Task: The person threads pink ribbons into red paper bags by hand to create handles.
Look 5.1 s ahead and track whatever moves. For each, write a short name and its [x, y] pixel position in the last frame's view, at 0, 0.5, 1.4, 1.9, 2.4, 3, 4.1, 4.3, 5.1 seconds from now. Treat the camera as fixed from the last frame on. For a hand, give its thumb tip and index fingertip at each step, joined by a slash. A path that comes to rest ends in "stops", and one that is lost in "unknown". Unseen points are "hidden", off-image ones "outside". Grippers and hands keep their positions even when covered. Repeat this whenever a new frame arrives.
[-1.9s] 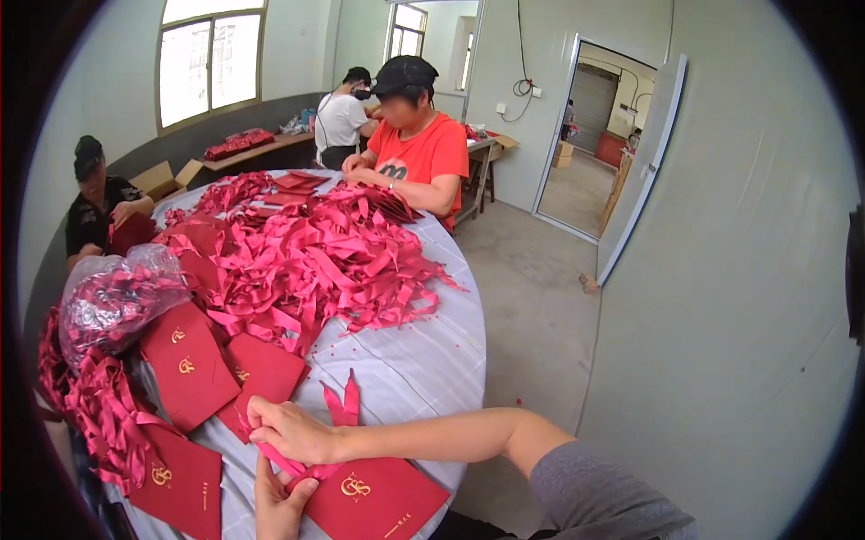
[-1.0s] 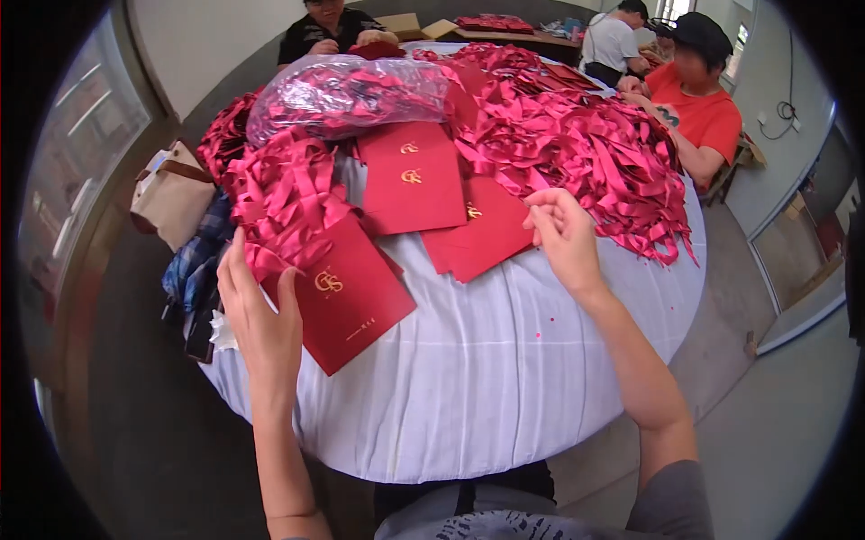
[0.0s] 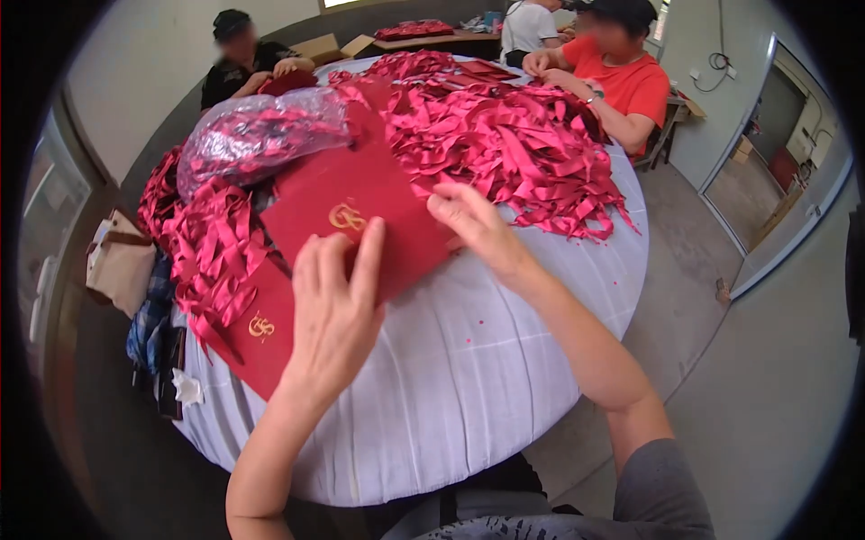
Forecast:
red paper bag with gold logo: [358, 227] [400, 288] [383, 320] [383, 312] [378, 318] [375, 288] [349, 269] [356, 269] [376, 293]
pink satin ribbon: hidden hidden hidden hidden hidden hidden [496, 312] [495, 314] [429, 358]
left hand: [370, 300]/[378, 225] [365, 290]/[354, 234] [345, 322]/[358, 304] [339, 317]/[348, 297] [335, 319]/[336, 305] [329, 297]/[322, 284] [294, 273]/[292, 263] [299, 272]/[304, 259] [315, 278]/[336, 268]
right hand: [436, 199]/[431, 190] [442, 225]/[425, 209] [416, 296]/[418, 282] [406, 289]/[408, 267] [405, 295]/[409, 280] [504, 156]/[513, 142] [475, 246]/[512, 251] [490, 243]/[505, 248] [356, 265]/[358, 291]

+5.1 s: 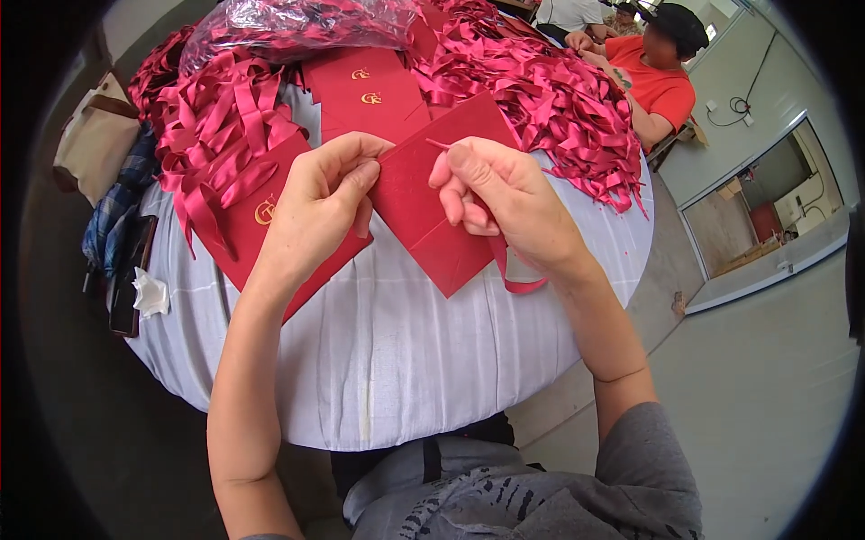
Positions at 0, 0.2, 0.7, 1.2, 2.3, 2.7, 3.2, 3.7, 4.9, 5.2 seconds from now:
red paper bag with gold logo: [439, 196] [444, 199] [448, 198] [451, 185] [440, 209] [462, 215] [461, 214] [466, 215] [459, 215] [480, 217]
pink satin ribbon: [506, 273] [508, 280] [517, 284] [517, 238] [494, 265] [487, 264] [478, 243] [440, 223] [483, 247] [520, 245]
left hand: [371, 163]/[397, 158] [376, 167]/[400, 161] [401, 188]/[405, 166] [399, 192]/[403, 167] [410, 205]/[426, 161] [432, 220]/[431, 185] [423, 217]/[418, 186] [420, 216]/[417, 192] [413, 203]/[417, 178] [427, 198]/[429, 184]
right hand: [449, 154]/[433, 186] [439, 169]/[432, 201] [430, 187]/[436, 217] [433, 191]/[434, 211] [445, 191]/[457, 186] [442, 181]/[455, 188] [408, 141]/[414, 149] [367, 44]/[366, 65] [572, 293]/[563, 292] [613, 272]/[608, 266]

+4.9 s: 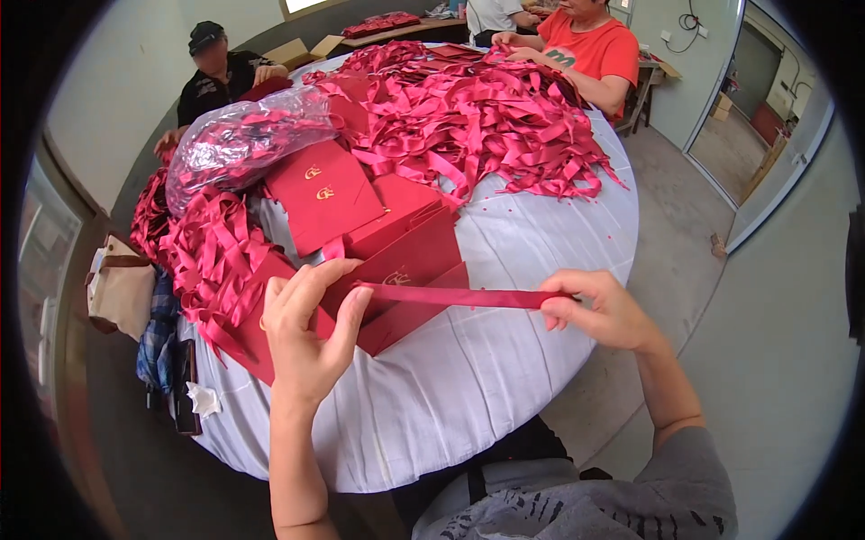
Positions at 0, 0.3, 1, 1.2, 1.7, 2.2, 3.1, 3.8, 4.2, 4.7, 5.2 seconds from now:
red paper bag with gold logo: [400, 283] [414, 280] [412, 281] [404, 283] [403, 286] [410, 286] [425, 282] [434, 291] [440, 283] [450, 289] [446, 283]
pink satin ribbon: [446, 296] [476, 284] [457, 348] [430, 359] [437, 354] [438, 355] [456, 302] [462, 285] [448, 279] [440, 235] [442, 231]
left hand: [360, 287]/[352, 268] [363, 282]/[355, 274] [393, 248]/[395, 233] [387, 246]/[390, 229] [391, 251]/[398, 233] [395, 259]/[395, 237] [415, 261]/[414, 241] [420, 275]/[413, 260] [421, 276]/[416, 262] [421, 276]/[417, 263] [458, 288]/[426, 266]
right hand: [544, 310]/[539, 310] [583, 273]/[577, 268] [467, 272]/[457, 274] [440, 269]/[436, 283] [425, 270]/[436, 286] [427, 262]/[443, 288] [445, 246]/[453, 216] [430, 249]/[444, 248] [416, 234]/[416, 235] [443, 167]/[429, 184] [434, 185]/[423, 200]

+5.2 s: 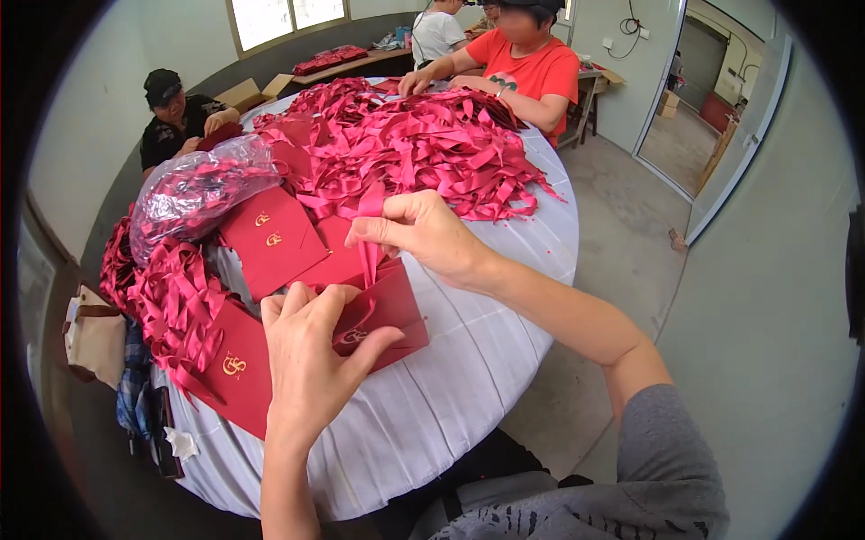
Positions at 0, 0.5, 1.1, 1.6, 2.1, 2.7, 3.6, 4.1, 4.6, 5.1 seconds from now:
red paper bag with gold logo: [376, 317] [379, 324] [356, 324] [364, 320] [363, 326] [369, 330] [375, 334] [368, 316] [323, 315] [341, 303]
pink satin ribbon: [369, 270] [366, 280] [341, 288] [343, 288] [342, 286] [344, 288] [350, 286] [336, 268] [297, 217] hidden
left hand: [387, 321]/[355, 303] [365, 309]/[351, 304] [328, 307]/[326, 287] [278, 269]/[289, 302] [292, 265]/[301, 277] [286, 271]/[290, 283] [333, 278]/[320, 272] [310, 264]/[294, 258] [335, 285]/[317, 253] [298, 276]/[295, 271]
right hand: [356, 228]/[350, 243] [354, 259]/[354, 269] [338, 244]/[341, 259] [360, 227]/[361, 242] [361, 239]/[365, 248] [365, 236]/[369, 256] [371, 234]/[374, 256] [361, 236]/[353, 239] [294, 246]/[299, 242] [349, 230]/[343, 218]

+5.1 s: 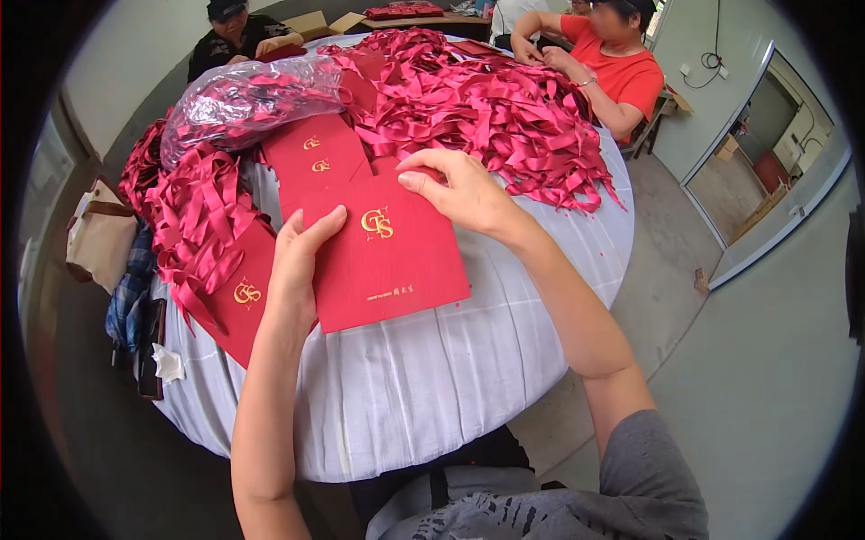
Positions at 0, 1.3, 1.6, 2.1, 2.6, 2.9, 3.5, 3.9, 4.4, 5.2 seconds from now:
red paper bag with gold logo: [383, 250] [395, 236] [386, 232] [379, 223] [362, 227] [378, 254] [378, 267] [378, 262] [380, 248] [383, 261]
pink satin ribbon: hidden [325, 201] [313, 202] [300, 198] hidden hidden hidden hidden hidden hidden
pink satin ribbon: hidden hidden [517, 195] [506, 314] [491, 308] [455, 298] [409, 238] [399, 248] [398, 265] [403, 251]
left hand: [345, 210]/[340, 205] [328, 240]/[328, 237] [322, 236]/[321, 230] [315, 230]/[313, 221] [296, 228]/[298, 210] [314, 227]/[324, 214] [321, 232]/[331, 221] [323, 234]/[333, 222] [337, 249]/[336, 226] [349, 255]/[351, 222]
right hand: [411, 175]/[407, 161] [523, 153]/[530, 136] [525, 209]/[531, 205] [529, 246]/[536, 248] [481, 198]/[482, 198] [374, 216]/[361, 220] [365, 234]/[369, 232] [367, 234]/[374, 231] [369, 249]/[378, 251] [375, 246]/[375, 228]

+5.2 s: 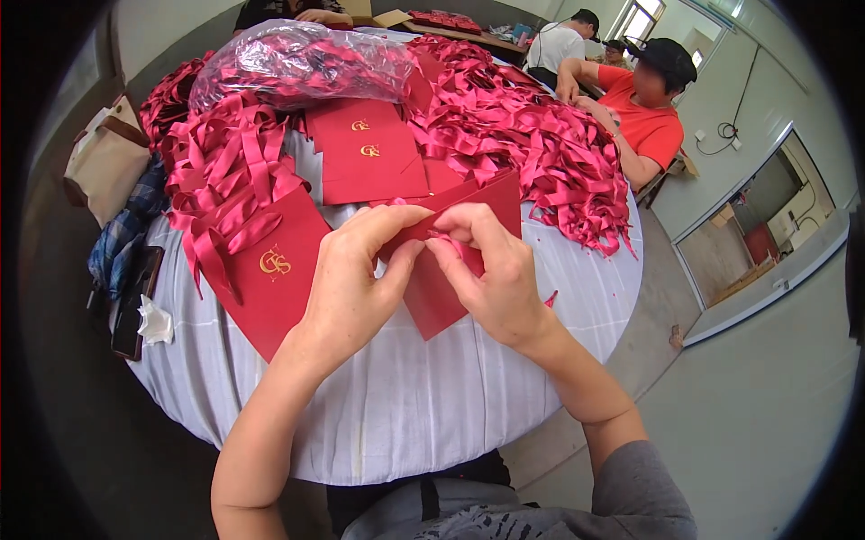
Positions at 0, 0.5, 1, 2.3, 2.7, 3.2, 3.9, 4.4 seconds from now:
red paper bag with gold logo: [446, 259] [458, 266] [478, 273] [425, 255] [444, 271] [461, 271] [447, 274] [420, 234]
pink satin ribbon: [466, 254] [462, 302] [472, 309] [423, 286] [427, 292] [430, 302] [443, 270] [392, 241]
left hand: [410, 246]/[421, 213] [417, 251]/[432, 218] [443, 273]/[446, 239] [394, 228]/[388, 200] [412, 242]/[399, 208] [423, 257]/[415, 218] [416, 257]/[417, 219] [377, 228]/[378, 200]
right hand: [438, 243]/[448, 225] [451, 221]/[457, 220] [456, 238]/[455, 244] [422, 255]/[445, 246] [432, 203]/[440, 206] [425, 225]/[426, 224] [401, 184]/[410, 180] [409, 251]/[430, 244]

